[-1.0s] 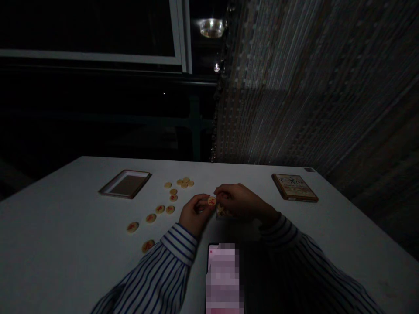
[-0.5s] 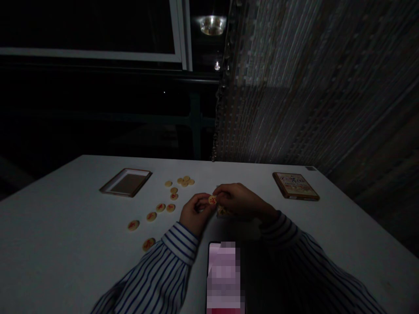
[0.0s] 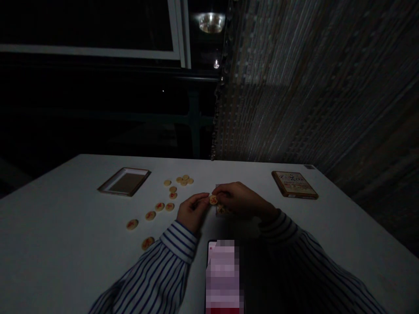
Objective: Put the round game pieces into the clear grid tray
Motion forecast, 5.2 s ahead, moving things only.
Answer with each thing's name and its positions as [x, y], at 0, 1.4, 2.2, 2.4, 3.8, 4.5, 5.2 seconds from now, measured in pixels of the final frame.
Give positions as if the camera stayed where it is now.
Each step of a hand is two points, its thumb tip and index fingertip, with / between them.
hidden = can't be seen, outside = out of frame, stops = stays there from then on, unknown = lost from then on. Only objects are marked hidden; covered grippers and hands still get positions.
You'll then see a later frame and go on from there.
right hand: [218, 197]/[212, 198] [221, 198]/[213, 198] [220, 199]/[212, 199] [220, 200]/[212, 199] [216, 198]/[211, 196] [211, 204]/[209, 197] [214, 203]/[212, 196]

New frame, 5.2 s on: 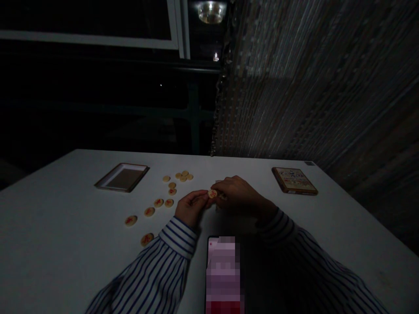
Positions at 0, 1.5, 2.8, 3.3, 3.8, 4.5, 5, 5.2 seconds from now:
round wooden game piece with red character: [213, 194] [220, 201] [221, 203] [221, 203] [221, 203] [221, 203] hidden hidden
left hand: [210, 196]/[208, 193] [212, 201]/[210, 198] [212, 202]/[211, 198] [213, 203]/[212, 199] [213, 203]/[212, 200] [207, 197]/[206, 196] [186, 197]/[184, 195] [165, 202]/[164, 200]
right hand: [214, 199]/[212, 193] [224, 204]/[225, 203] [225, 206]/[224, 205] [227, 200]/[227, 198] [232, 190]/[234, 193] [236, 184]/[235, 185] [231, 182]/[230, 184] [227, 183]/[225, 185]

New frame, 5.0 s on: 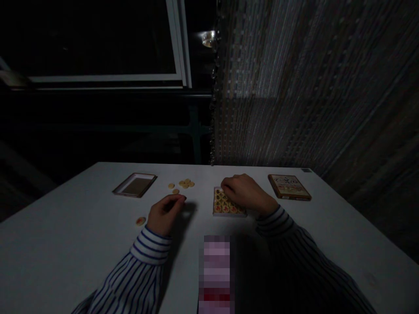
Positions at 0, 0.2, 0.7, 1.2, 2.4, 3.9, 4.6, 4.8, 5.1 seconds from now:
round wooden game piece with red character: [153, 236] [153, 236] [153, 236] [152, 238] [152, 236] [197, 191] [203, 190] [204, 191] [207, 193]
left hand: [185, 199]/[184, 198] [168, 203]/[167, 202] [144, 221]/[146, 220] [154, 238]/[154, 227] [153, 239]/[154, 232] [202, 195]/[201, 188] [208, 192]/[206, 187] [208, 193]/[206, 189] [210, 195]/[208, 191]
right hand: [224, 187]/[224, 189] [219, 187]/[219, 189] [197, 200]/[198, 202] [164, 224]/[167, 224] [167, 234]/[164, 230] [212, 191]/[210, 188] [215, 187]/[213, 184] [216, 185]/[214, 182] [220, 186]/[217, 183]

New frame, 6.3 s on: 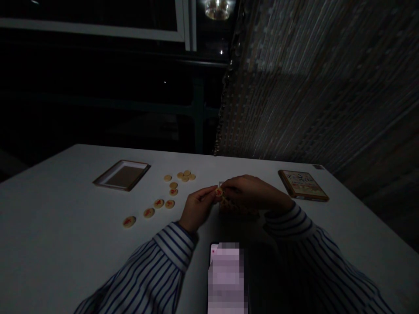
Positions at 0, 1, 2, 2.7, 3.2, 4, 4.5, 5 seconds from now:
round wooden game piece with red character: [219, 193] [221, 192] [227, 193] [226, 197] [226, 198] hidden hidden hidden
left hand: [217, 192]/[219, 187] [219, 192]/[219, 189] [218, 200]/[222, 194] [218, 201]/[223, 197] stops
right hand: [227, 193]/[221, 191] [221, 196]/[219, 191] [229, 194]/[231, 193] [227, 201]/[231, 198] [229, 202]/[229, 198] [228, 204]/[227, 199] stops

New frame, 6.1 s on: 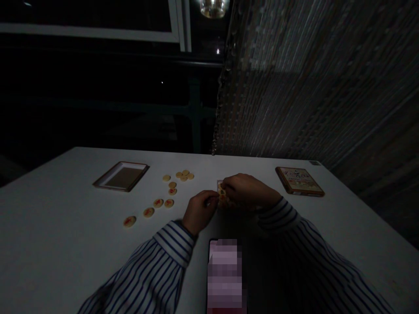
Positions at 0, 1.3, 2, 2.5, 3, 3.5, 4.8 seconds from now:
left hand: [216, 200]/[220, 196] [168, 189]/[170, 190] [172, 196]/[174, 196] [174, 202]/[174, 197] [174, 204]/[174, 198] [172, 205]/[175, 198] [172, 201]/[177, 194]
right hand: [226, 189]/[226, 190] [191, 188]/[188, 186] [188, 199]/[185, 197] [188, 198]/[185, 197] [188, 200]/[187, 199] stops

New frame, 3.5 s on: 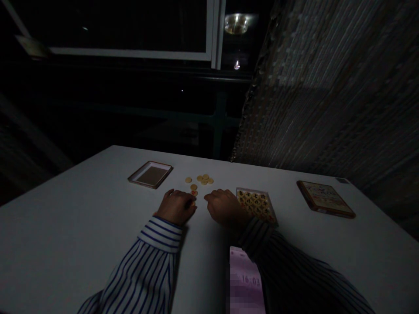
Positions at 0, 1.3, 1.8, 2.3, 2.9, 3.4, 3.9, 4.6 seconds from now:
round wooden game piece with red character: hidden hidden hidden [196, 198] [198, 200] [202, 199] [207, 201] [215, 203]
left hand: [194, 206]/[196, 200] [195, 202]/[199, 196] [195, 199]/[198, 194] [196, 198]/[199, 193] [199, 199]/[202, 194] [205, 202]/[208, 195] [210, 203]/[211, 196] [220, 206]/[215, 198]
right hand: [210, 204]/[208, 203] [209, 204]/[207, 204] [210, 204]/[208, 204] [209, 203]/[207, 203] [212, 198]/[208, 197] [223, 195]/[217, 192] [230, 192]/[226, 191] [243, 188]/[237, 184]

